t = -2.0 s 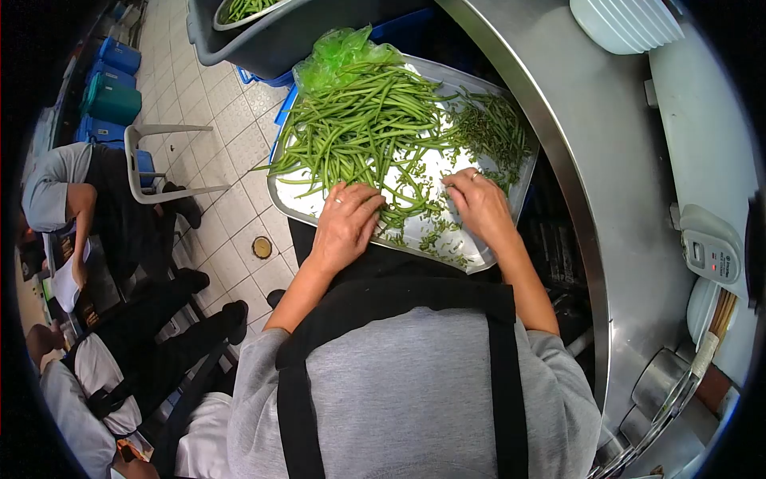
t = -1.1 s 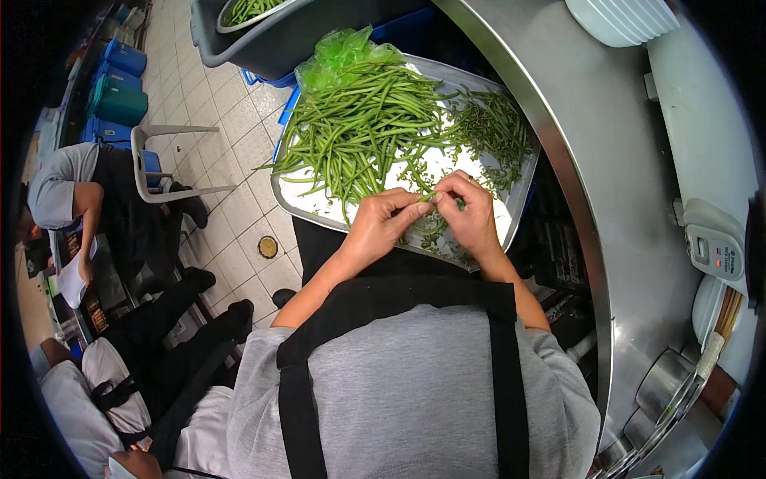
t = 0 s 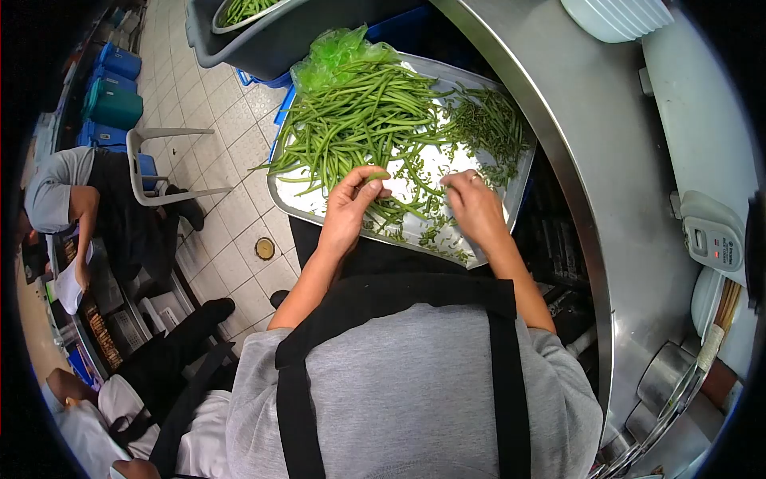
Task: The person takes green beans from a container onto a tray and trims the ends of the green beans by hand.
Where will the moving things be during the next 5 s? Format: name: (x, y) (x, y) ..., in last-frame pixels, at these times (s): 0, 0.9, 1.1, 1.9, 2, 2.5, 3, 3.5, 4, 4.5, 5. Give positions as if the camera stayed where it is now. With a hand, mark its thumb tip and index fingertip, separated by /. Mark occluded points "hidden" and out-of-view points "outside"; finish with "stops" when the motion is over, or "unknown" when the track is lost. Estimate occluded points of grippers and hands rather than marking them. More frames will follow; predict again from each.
small bunch of green beans: (376, 177) (378, 201) (362, 193) (375, 188) (386, 212) (362, 194) (387, 216) (392, 218) (406, 223) (412, 227) (369, 189)
left hand: (377, 178)/(386, 177) (408, 187)/(409, 184) (390, 174)/(396, 178) (389, 181)/(394, 183) (411, 202)/(411, 197) (379, 184)/(384, 186) (400, 209)/(405, 199) (396, 214)/(403, 196) (398, 220)/(412, 205) (415, 209)/(420, 200) (380, 178)/(390, 181)
right hand: (452, 189)/(449, 181) (471, 171)/(470, 172) (450, 190)/(445, 180) (436, 197)/(434, 204) (441, 189)/(435, 199) (425, 224)/(432, 221) (428, 223)/(435, 220) (426, 223)/(436, 223) (429, 221)/(434, 215) (453, 193)/(451, 195) (422, 209)/(417, 202)

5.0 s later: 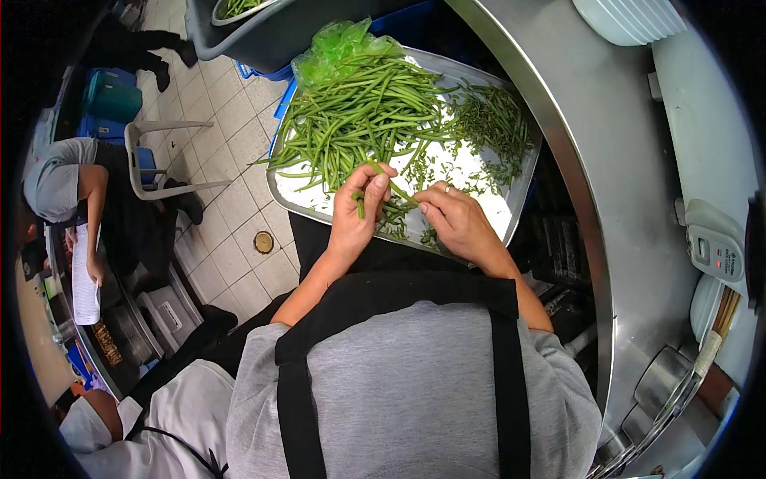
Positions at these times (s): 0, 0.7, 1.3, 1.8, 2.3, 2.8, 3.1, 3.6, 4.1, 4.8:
small bunch of green beans: (371, 186) (368, 182) (329, 190) (406, 206) (385, 192) (395, 215) (364, 218) (356, 185) (393, 207) (402, 214)
left hand: (383, 175)/(393, 178) (375, 172)/(386, 173) (340, 164)/(346, 166) (420, 207)/(422, 196) (405, 188)/(410, 188) (418, 211)/(419, 200) (393, 205)/(395, 199) (380, 182)/(383, 182) (417, 206)/(416, 212) (419, 216)/(417, 215)
right hand: (425, 208)/(419, 200) (425, 205)/(414, 210) (432, 198)/(434, 191) (439, 203)/(437, 197) (435, 203)/(431, 198) (443, 192)/(438, 204) (451, 162)/(447, 175) (419, 196)/(421, 191) (434, 197)/(434, 188) (435, 193)/(437, 199)

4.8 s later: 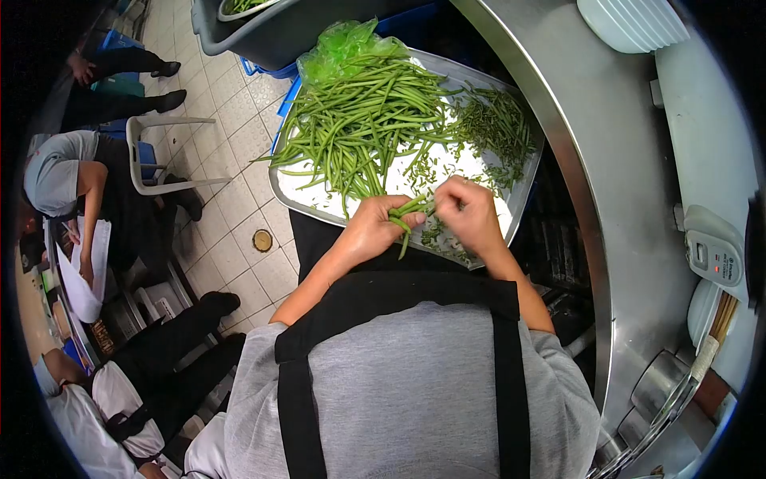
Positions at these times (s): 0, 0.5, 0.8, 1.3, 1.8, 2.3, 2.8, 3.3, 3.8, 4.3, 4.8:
small bunch of green beans: (405, 214) (377, 189) (369, 187) (365, 195) (343, 178) (411, 217) (394, 201) (378, 190) (367, 184) (398, 208) (401, 210)
left hand: (421, 216)/(419, 215) (398, 182)/(400, 188) (392, 179)/(393, 185) (386, 186)/(389, 188) (353, 169)/(356, 180) (421, 224)/(425, 209) (416, 203)/(416, 204) (397, 187)/(402, 191) (390, 185)/(384, 190) (409, 215)/(407, 206) (415, 218)/(410, 212)
right hand: (438, 194)/(440, 200) (418, 219)/(417, 219) (433, 202)/(426, 207) (436, 186)/(430, 199) (422, 209)/(424, 203) (446, 211)/(450, 208) (452, 191)/(452, 185) (440, 206)/(434, 207) (424, 206)/(424, 200) (439, 206)/(441, 203) (431, 212)/(431, 205)

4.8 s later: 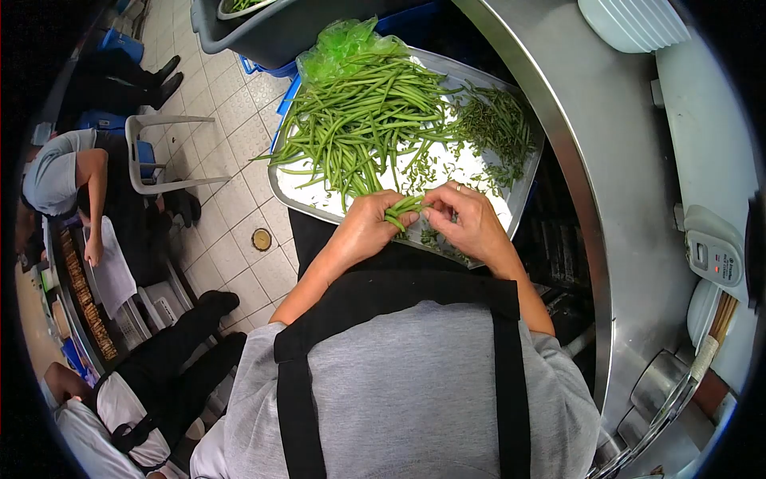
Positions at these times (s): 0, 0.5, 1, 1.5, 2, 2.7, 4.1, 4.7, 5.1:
small bunch of green beans: (401, 210) (395, 201) (400, 206) (395, 202) (384, 191) (342, 195) (398, 204) (357, 188) (334, 199)
left hand: (416, 217)/(410, 212) (416, 210)/(416, 207) (419, 218)/(417, 214) (420, 209)/(420, 208) (408, 197)/(410, 192) (345, 172)/(352, 169) (415, 210)/(415, 209) (375, 178)/(386, 177) (337, 174)/(347, 177)
right hand: (431, 211)/(431, 205) (451, 192)/(452, 185) (432, 207)/(433, 199) (450, 191)/(455, 188) (423, 214)/(423, 215) (414, 193)/(421, 188) (450, 186)/(444, 190) (426, 210)/(420, 213) (424, 195)/(425, 205)

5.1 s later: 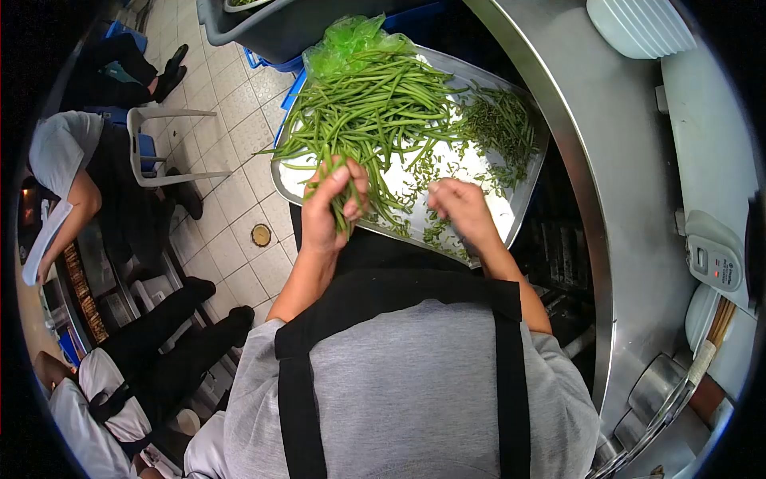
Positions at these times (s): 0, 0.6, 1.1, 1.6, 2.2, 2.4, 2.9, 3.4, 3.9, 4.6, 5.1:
small bunch of green beans: (339, 194) (397, 204) (373, 181) (356, 176) (363, 197) (343, 190) (348, 189) (369, 195) (370, 191) (391, 209) (396, 210)
left hand: (343, 169)/(352, 172) (412, 216)/(412, 203) (395, 184)/(398, 182) (375, 170)/(380, 168) (391, 196)/(393, 192) (366, 186)/(375, 183) (362, 174)/(374, 183) (388, 199)/(386, 194) (383, 195)/(379, 187) (397, 215)/(398, 203) (398, 217)/(399, 205)
right hand: (428, 193)/(429, 203) (434, 215)/(435, 214) (433, 201)/(428, 200) (420, 212)/(422, 216) (442, 177)/(436, 179) (432, 179)/(428, 181) (425, 195)/(422, 189) (413, 208)/(416, 204) (404, 221)/(417, 211) (423, 209)/(429, 207) (418, 218)/(419, 211)

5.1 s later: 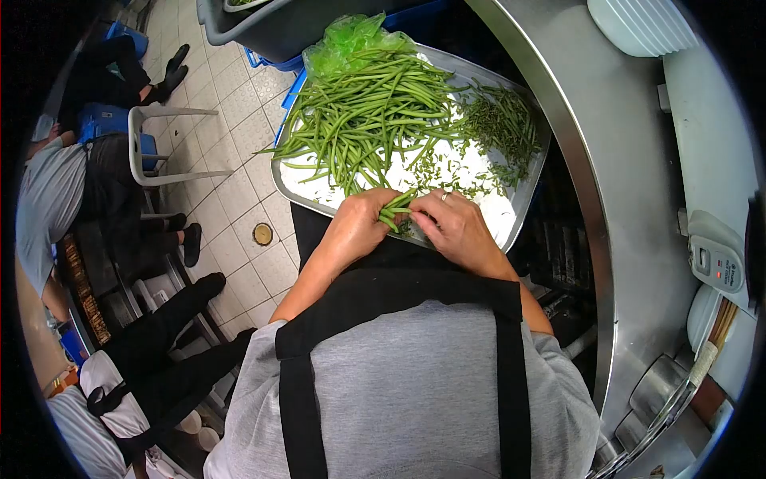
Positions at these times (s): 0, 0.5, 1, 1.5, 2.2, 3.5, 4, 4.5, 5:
small bunch of green beans: (396, 210) (401, 208) (397, 205) (355, 178) (342, 184) (390, 207) (390, 205) (395, 205) (361, 179)
left hand: (398, 216)/(399, 204) (406, 216)/(403, 206) (409, 213)/(404, 209) (379, 174)/(385, 172) (367, 178)/(371, 172) (400, 218)/(397, 206) (404, 216)/(398, 207) (409, 217)/(404, 209) (382, 177)/(386, 176)
right hand: (418, 217)/(419, 211) (432, 206)/(431, 196) (434, 198)/(430, 189) (417, 210)/(410, 206) (433, 198)/(427, 208) (425, 209)/(423, 208) (426, 208)/(422, 203) (431, 198)/(427, 198) (411, 214)/(404, 210)

